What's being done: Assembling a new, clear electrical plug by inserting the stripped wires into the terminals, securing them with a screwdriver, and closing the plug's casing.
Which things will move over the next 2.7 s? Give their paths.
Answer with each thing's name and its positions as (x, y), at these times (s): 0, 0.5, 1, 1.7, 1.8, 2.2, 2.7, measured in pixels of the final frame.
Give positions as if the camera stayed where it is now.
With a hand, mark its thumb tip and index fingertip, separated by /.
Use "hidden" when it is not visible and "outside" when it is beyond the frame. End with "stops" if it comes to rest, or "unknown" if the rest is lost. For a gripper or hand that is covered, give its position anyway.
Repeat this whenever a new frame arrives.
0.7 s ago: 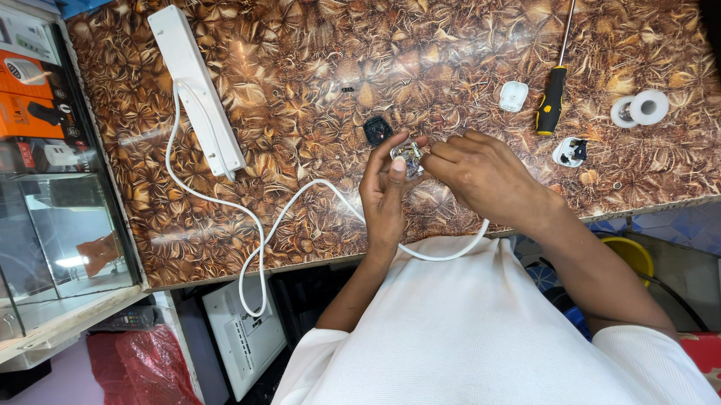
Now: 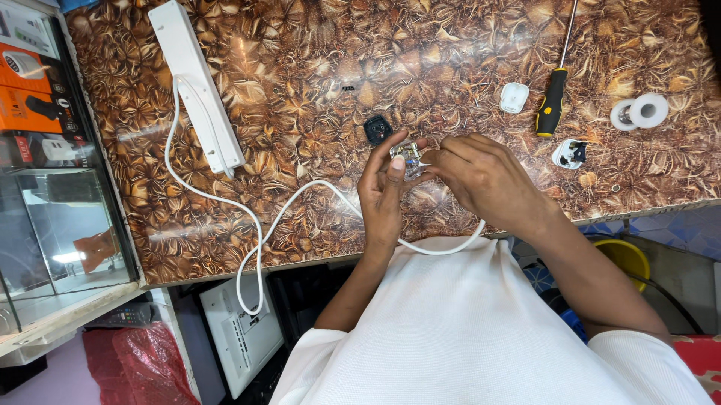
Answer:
clear electrical plug: (407, 160) (409, 160) (412, 163) (410, 163) (412, 164) (421, 168) (418, 167)
left hand: (399, 161)/(405, 131) (403, 163)/(405, 135) (409, 164)/(410, 133) (403, 165)/(409, 138) (406, 166)/(410, 139) (415, 170)/(419, 140) (409, 169)/(414, 142)
right hand: (430, 172)/(430, 169) (430, 168)/(430, 172) (435, 160)/(427, 163) (435, 158)/(422, 160) (437, 157)/(425, 161) (442, 156)/(434, 163) (444, 159)/(437, 162)

